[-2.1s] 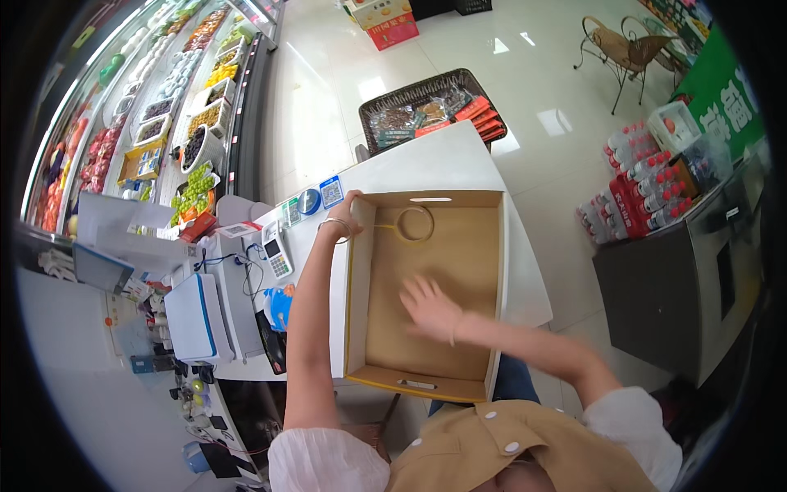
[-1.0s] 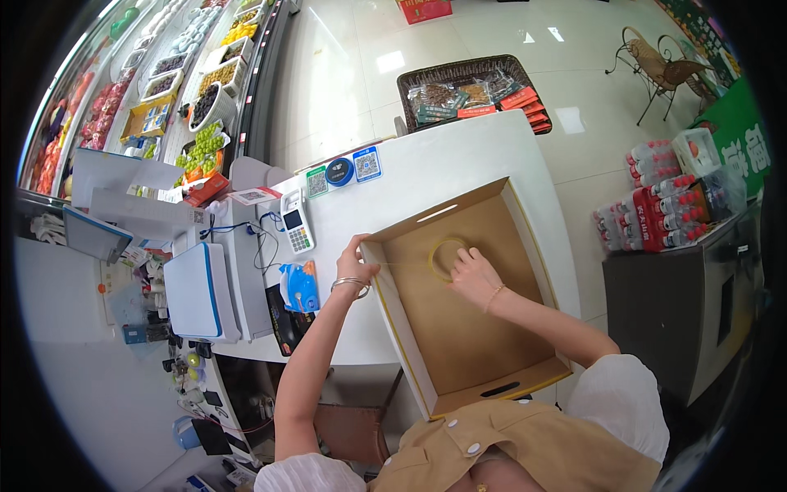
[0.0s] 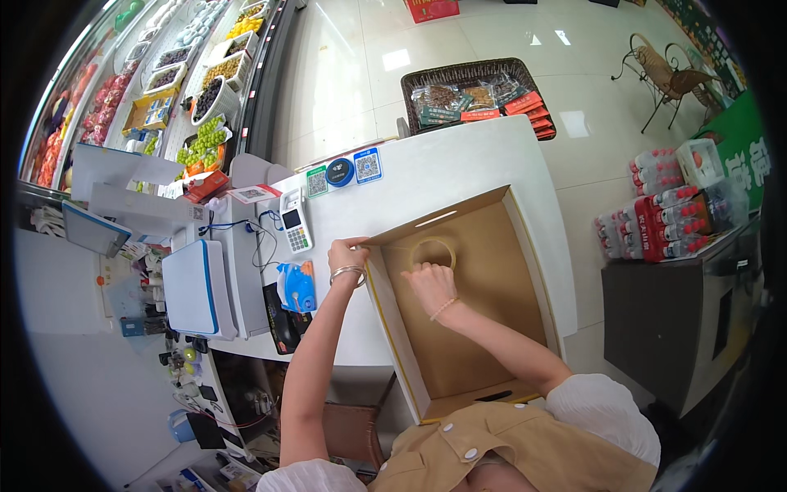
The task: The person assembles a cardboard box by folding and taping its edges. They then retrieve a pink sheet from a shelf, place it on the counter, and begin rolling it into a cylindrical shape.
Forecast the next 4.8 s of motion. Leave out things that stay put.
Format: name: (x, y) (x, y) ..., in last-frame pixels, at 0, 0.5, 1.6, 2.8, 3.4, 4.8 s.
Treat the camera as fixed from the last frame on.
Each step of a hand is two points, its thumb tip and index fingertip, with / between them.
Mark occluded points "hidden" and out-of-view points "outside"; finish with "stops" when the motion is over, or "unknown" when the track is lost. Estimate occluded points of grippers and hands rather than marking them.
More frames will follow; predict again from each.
shallow cardboard box with yellow edges: (462, 307) (463, 308) (467, 308) (500, 264) (488, 272) (482, 280)
yellow tape roll: (433, 257) (420, 264) (448, 224) (410, 253) (418, 248) (484, 217)
left hand: (364, 251)/(365, 239) (361, 246)/(365, 236) (367, 241)/(371, 230) (389, 320)/(398, 297) (384, 271)/(384, 248) (384, 285)/(379, 277)
right hand: (405, 273)/(420, 277) (395, 275)/(405, 273) (436, 217)/(452, 230) (397, 258)/(420, 248) (409, 266)/(426, 257) (387, 278)/(375, 245)

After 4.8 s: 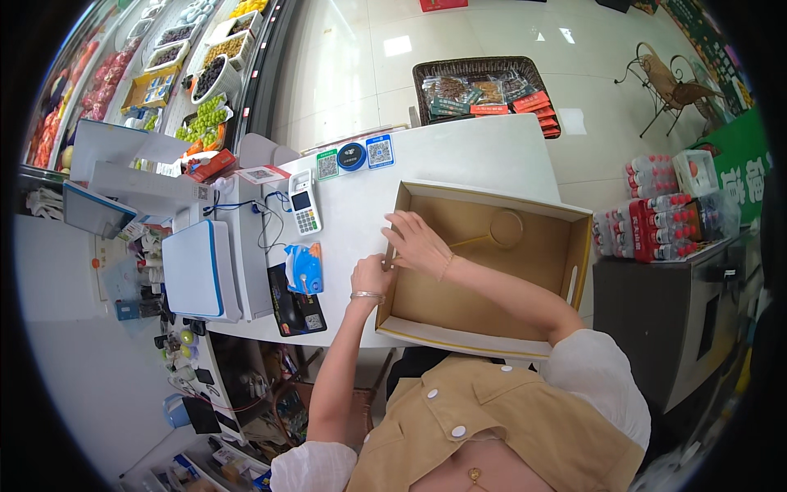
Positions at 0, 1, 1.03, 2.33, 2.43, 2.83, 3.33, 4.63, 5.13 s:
left hand: (391, 269)/(386, 262) (390, 249)/(382, 196) (390, 249)/(381, 197) (390, 267)/(385, 242) (389, 271)/(384, 249) (386, 256)/(375, 214) (387, 231)/(386, 188) (391, 228)/(389, 224) (388, 228)/(386, 229)
right hand: (396, 263)/(386, 230) (410, 219)/(403, 207) (409, 217)/(403, 206) (394, 234)/(394, 210) (392, 237)/(389, 214) (415, 213)/(411, 205) (417, 214)/(412, 206) (399, 220)/(401, 224) (403, 222)/(402, 214)

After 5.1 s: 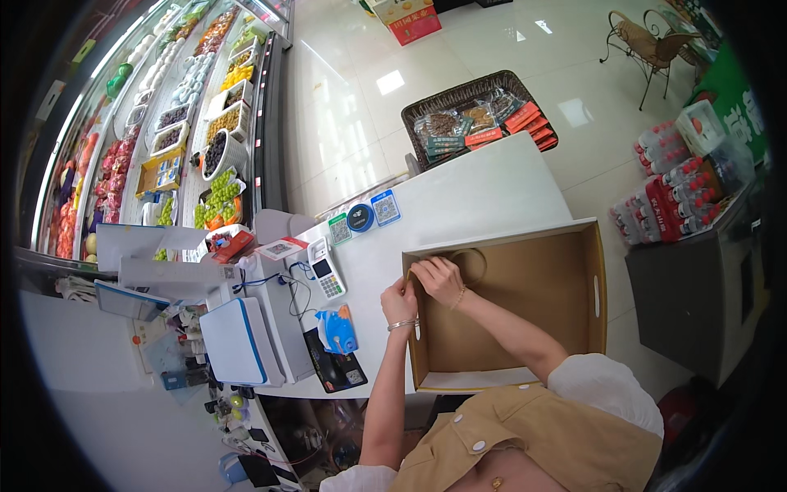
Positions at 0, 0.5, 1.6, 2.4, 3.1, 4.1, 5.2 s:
shallow cardboard box with yellow edges: (505, 307) (506, 308) (506, 301) (510, 281) (501, 297) stops
left hand: (408, 280)/(407, 281) (410, 282)/(408, 288) (407, 257)/(413, 239) (435, 247)/(434, 244) (473, 466)/(473, 463) (408, 439)/(412, 435) (449, 251)/(445, 253)
right hand: (420, 272)/(418, 266) (412, 267)/(416, 267) (442, 322)/(440, 316) (462, 287)/(461, 270) (461, 331)/(460, 325) (467, 411)/(470, 405) (446, 266)/(456, 239)

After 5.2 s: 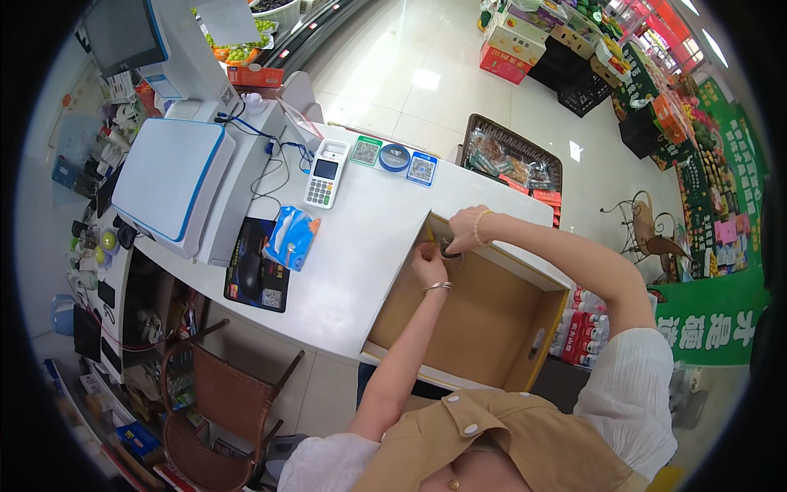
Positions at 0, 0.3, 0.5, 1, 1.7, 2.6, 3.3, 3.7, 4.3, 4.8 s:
yellow tape roll: (450, 258) (450, 262) (451, 263) (451, 260) (453, 260) (450, 269) (285, 341) (292, 312) (292, 285) (305, 312)
black-handled scissors: (445, 245) (445, 246) (446, 246) (445, 245) (447, 242) (467, 269) (399, 362) (332, 313) (335, 297) (335, 297)
left hand: (438, 243)/(431, 242) (439, 244)/(434, 242) (438, 247)/(434, 240) (434, 242)/(432, 237) (436, 242)/(437, 236) (444, 268)/(435, 249) (296, 352)/(256, 326) (285, 306)/(275, 284) (303, 277)/(310, 260) (423, 206)/(434, 200)
right hand: (451, 253)/(466, 238) (449, 253)/(466, 238) (450, 256)/(467, 240) (448, 253)/(468, 238) (449, 255)/(466, 237) (468, 286)/(500, 285) (384, 367)/(388, 360) (319, 320)/(333, 336) (347, 316)/(344, 314) (423, 222)/(422, 226)

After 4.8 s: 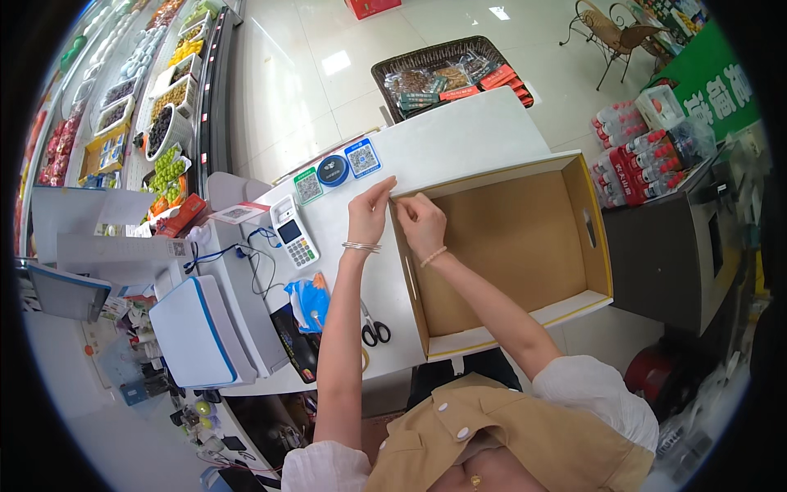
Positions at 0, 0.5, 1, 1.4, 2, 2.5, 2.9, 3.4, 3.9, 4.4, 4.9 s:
left hand: (387, 191)/(392, 177) (390, 191)/(395, 182) (389, 192)/(393, 183) (388, 192)/(393, 184) (398, 195)/(396, 183) (401, 214)/(398, 183) (410, 216)/(398, 181) (412, 218)/(403, 186) stops
right hand: (399, 204)/(402, 206) (398, 195)/(404, 203) (396, 197)/(404, 204) (395, 197)/(399, 202) (420, 214)/(410, 213) (401, 198)/(401, 199) stops

